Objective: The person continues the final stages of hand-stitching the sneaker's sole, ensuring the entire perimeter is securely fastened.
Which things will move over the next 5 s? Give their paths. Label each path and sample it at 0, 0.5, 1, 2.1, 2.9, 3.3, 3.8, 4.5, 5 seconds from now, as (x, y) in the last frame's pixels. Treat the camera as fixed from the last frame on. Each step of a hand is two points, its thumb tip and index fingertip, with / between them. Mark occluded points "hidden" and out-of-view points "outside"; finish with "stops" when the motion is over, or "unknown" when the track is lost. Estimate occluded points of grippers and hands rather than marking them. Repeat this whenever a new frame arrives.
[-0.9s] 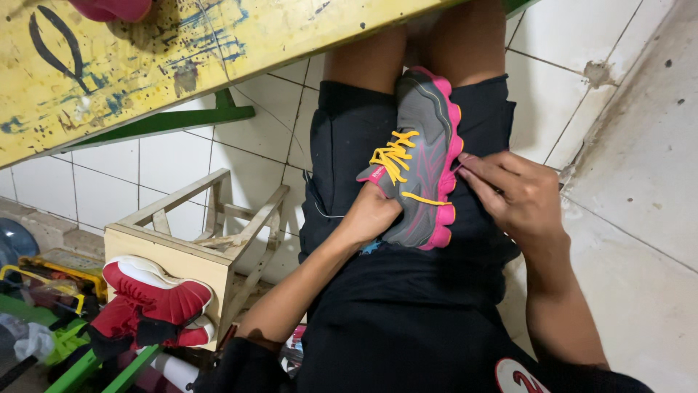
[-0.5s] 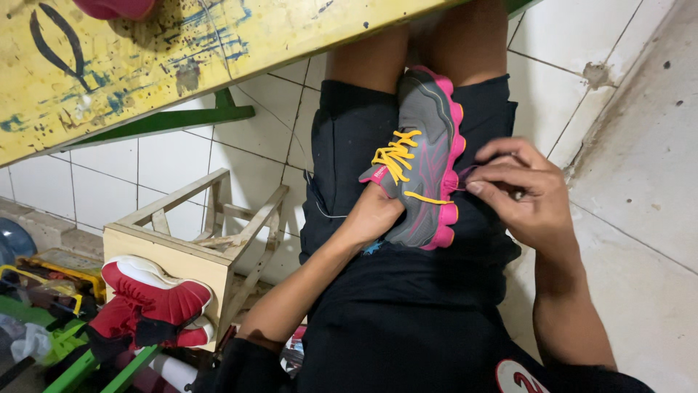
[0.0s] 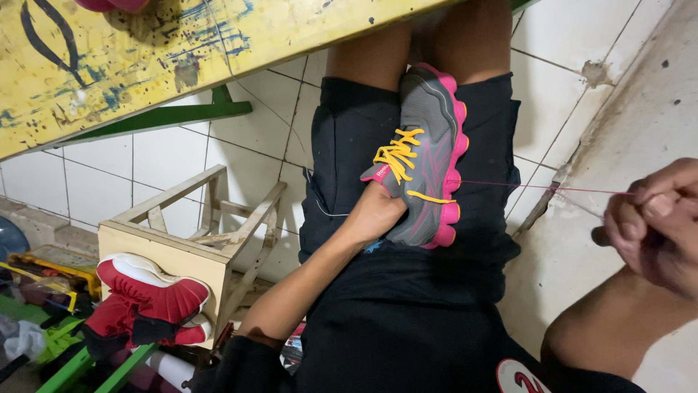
needle with pink thread: (556, 189) (490, 172) (491, 182) (455, 183) (456, 186) (491, 164) (452, 180) (460, 178) (459, 180)
left hand: (356, 159)/(359, 153) (353, 176)/(355, 168) (357, 169)/(359, 160) (421, 186)/(421, 168) (427, 189)/(426, 170) (433, 187)/(433, 169) (434, 189)/(436, 176) (435, 194)/(439, 191) (434, 198)/(438, 201)
right hand: (648, 205)/(641, 201) (634, 158)/(642, 150) (455, 224)/(442, 201) (440, 192)/(462, 186) (443, 196)/(462, 186) (512, 149)/(522, 147) (454, 174)/(452, 175) (465, 175)/(461, 188) (466, 172)/(461, 178)

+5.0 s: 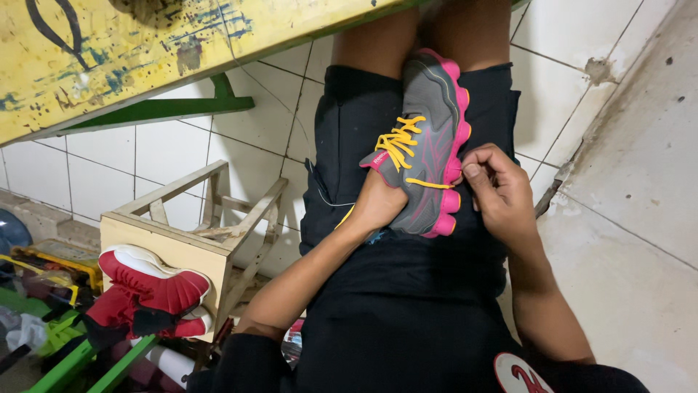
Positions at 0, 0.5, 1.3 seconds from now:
left hand: (436, 189)/(440, 192) (440, 210)/(446, 199) (442, 218)/(439, 224)

